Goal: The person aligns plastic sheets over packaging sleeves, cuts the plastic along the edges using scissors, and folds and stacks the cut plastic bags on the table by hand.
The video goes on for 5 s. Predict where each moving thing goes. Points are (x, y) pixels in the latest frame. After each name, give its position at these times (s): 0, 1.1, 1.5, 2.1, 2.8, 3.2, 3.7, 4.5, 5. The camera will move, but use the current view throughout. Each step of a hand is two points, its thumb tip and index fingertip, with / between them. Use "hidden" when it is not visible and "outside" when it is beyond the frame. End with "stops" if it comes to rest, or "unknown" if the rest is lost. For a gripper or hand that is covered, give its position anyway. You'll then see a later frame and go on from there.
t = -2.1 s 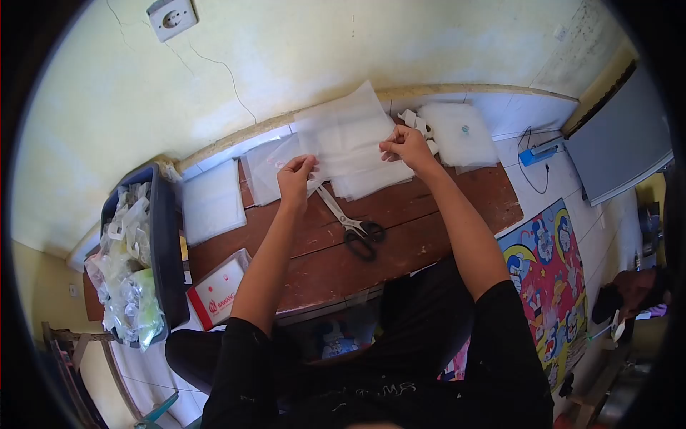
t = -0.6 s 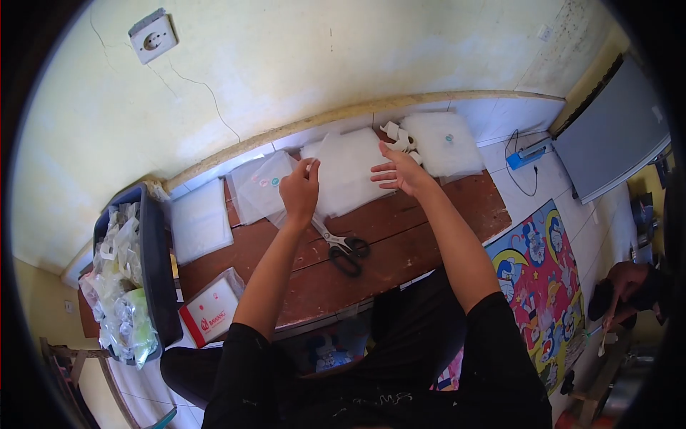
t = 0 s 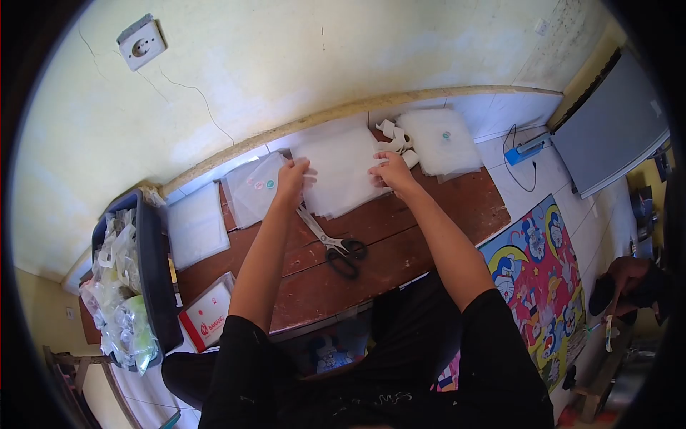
left hand: (307, 158)/(306, 158) (314, 200)/(307, 185) (285, 215)/(284, 201) (265, 219)/(257, 202) (247, 218)/(246, 206) (246, 220)/(243, 208) (230, 290)/(225, 280) (239, 330)/(211, 281) (239, 325)/(216, 280)
right hand: (369, 171)/(373, 158) (353, 190)/(354, 174) (318, 222)/(312, 207) (298, 212)/(299, 207) (278, 208)/(273, 200) (275, 212)/(273, 203) (240, 278)/(237, 272) (243, 304)/(228, 308) (240, 305)/(217, 300)

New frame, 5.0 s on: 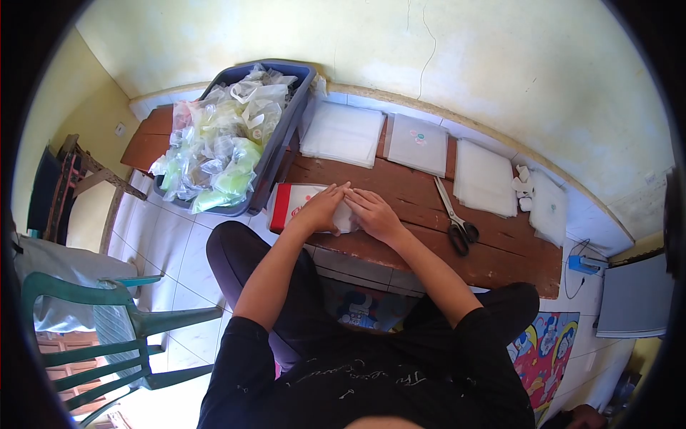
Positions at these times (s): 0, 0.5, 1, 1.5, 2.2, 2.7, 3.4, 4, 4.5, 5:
red and white pack of plastic bags: (314, 208) (335, 201) (366, 203) (390, 208) (390, 205) (394, 204) stops
long clear plastic sheet: hidden hidden hidden hidden hidden hidden hidden (418, 215) (431, 214) (456, 212)
left hand: (335, 234)/(349, 184) (349, 235)/(366, 186) (379, 235)/(393, 190) (399, 237)/(415, 209) (404, 235)/(412, 209) (403, 228)/(407, 211) (403, 229)/(407, 211) (403, 230)/(406, 213) (403, 228)/(406, 215) (397, 225)/(403, 217)
right hand: (356, 218)/(343, 199) (380, 215)/(367, 198) (405, 214)/(401, 191) (427, 226)/(416, 215) (423, 222)/(419, 217) (442, 213)/(442, 211) (441, 214)/(442, 214) (440, 215)/(439, 214) (466, 206)/(465, 205) (509, 194)/(508, 193)

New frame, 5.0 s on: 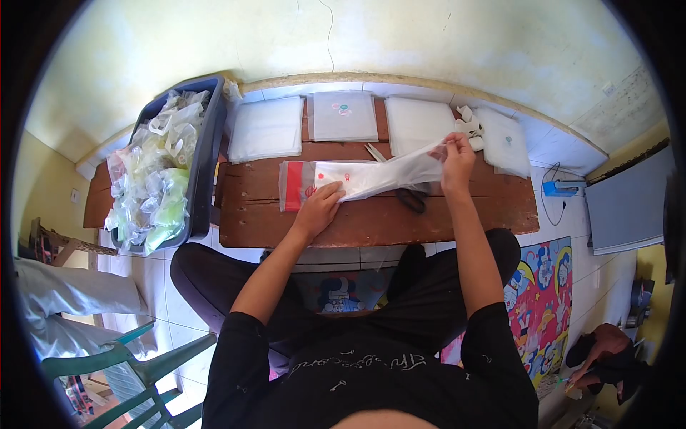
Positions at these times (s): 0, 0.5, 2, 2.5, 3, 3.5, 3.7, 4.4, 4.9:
red and white pack of plastic bags: (331, 183) (347, 189) stops
long clear plastic sheet: (394, 173) (415, 140) (344, 187) (347, 186) (350, 186) (346, 198) (345, 199) (343, 194) (341, 194)
left hand: (339, 203)/(342, 193) (357, 206)/(360, 195) (319, 189)/(318, 175) (322, 196)/(325, 184) (325, 199)/(328, 188) (321, 188)/(316, 175) (320, 188)/(316, 173) (317, 177)/(315, 171) (306, 171)/(304, 160)
right hand: (447, 138)/(445, 137) (479, 119)/(476, 116) (379, 160)/(379, 153) (377, 154)/(374, 140) (377, 160)/(374, 157) (382, 184)/(377, 166) (377, 186)/(374, 180) (374, 177)/(370, 160) (385, 177)/(375, 181)

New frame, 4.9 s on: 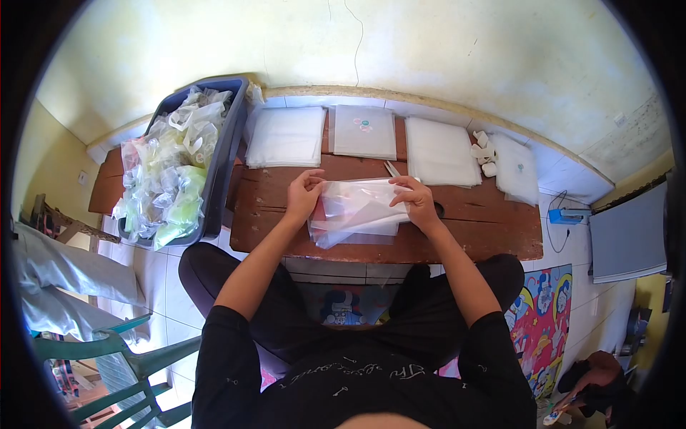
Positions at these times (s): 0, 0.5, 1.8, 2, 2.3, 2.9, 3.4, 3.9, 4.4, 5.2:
long clear plastic sheet: (358, 210) (367, 202) (356, 196) (358, 199) (358, 199) (357, 200) (356, 203) stops
left hand: (324, 183)/(323, 172) (327, 176)/(323, 160) (324, 204)/(318, 182) (328, 207)/(321, 183) (324, 207)/(317, 181) (323, 211)/(318, 182) (322, 212)/(320, 181) (322, 212)/(322, 185) (321, 209)/(320, 187) (345, 215)/(346, 191)
right hand: (402, 197)/(392, 201) (412, 177)/(399, 168) (385, 204)/(396, 174) (389, 203)/(398, 177) (387, 200)/(396, 176) (387, 205)/(397, 175) (382, 202)/(385, 178) (357, 217)/(357, 194) stops

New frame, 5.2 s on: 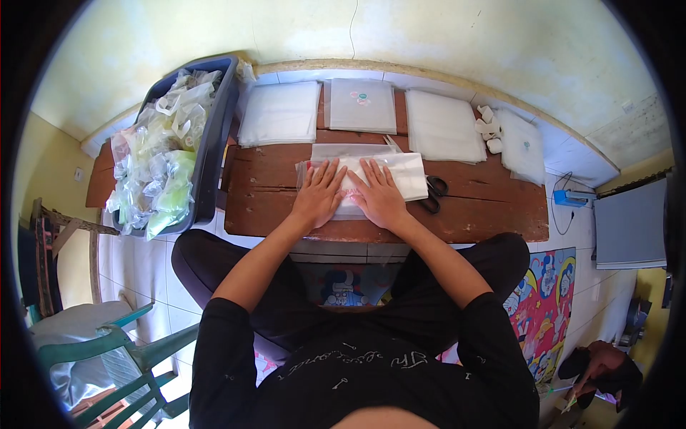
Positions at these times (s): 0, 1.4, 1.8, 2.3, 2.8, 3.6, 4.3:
black-handled scissors: (418, 179) (418, 179) (418, 179) (433, 167) (431, 156) (443, 156) (420, 147)
left hand: (342, 193)/(344, 167) (355, 193)/(361, 168) (356, 194)/(364, 170) (358, 193)/(365, 170) (358, 193)/(364, 170) (362, 193)/(371, 170) (363, 193)/(372, 171)
right hand: (353, 198)/(351, 171) (408, 172)/(406, 159) (432, 192)/(427, 176) (446, 179)/(444, 172) (449, 166)/(443, 152) (457, 165)/(448, 153) (437, 155)/(427, 143)

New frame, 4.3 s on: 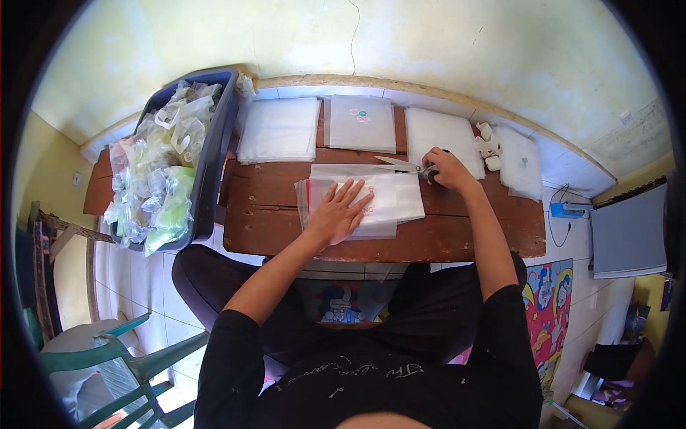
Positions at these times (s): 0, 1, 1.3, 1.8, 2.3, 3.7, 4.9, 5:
left hand: (362, 214)/(372, 191) (378, 210)/(390, 191) stops
right hand: (436, 174)/(426, 163) (435, 175)/(427, 163) (435, 176)/(426, 164) (426, 178)/(421, 163) (430, 172)/(420, 162) (423, 162)/(414, 158) (427, 166)/(421, 155) (428, 166)/(422, 156)

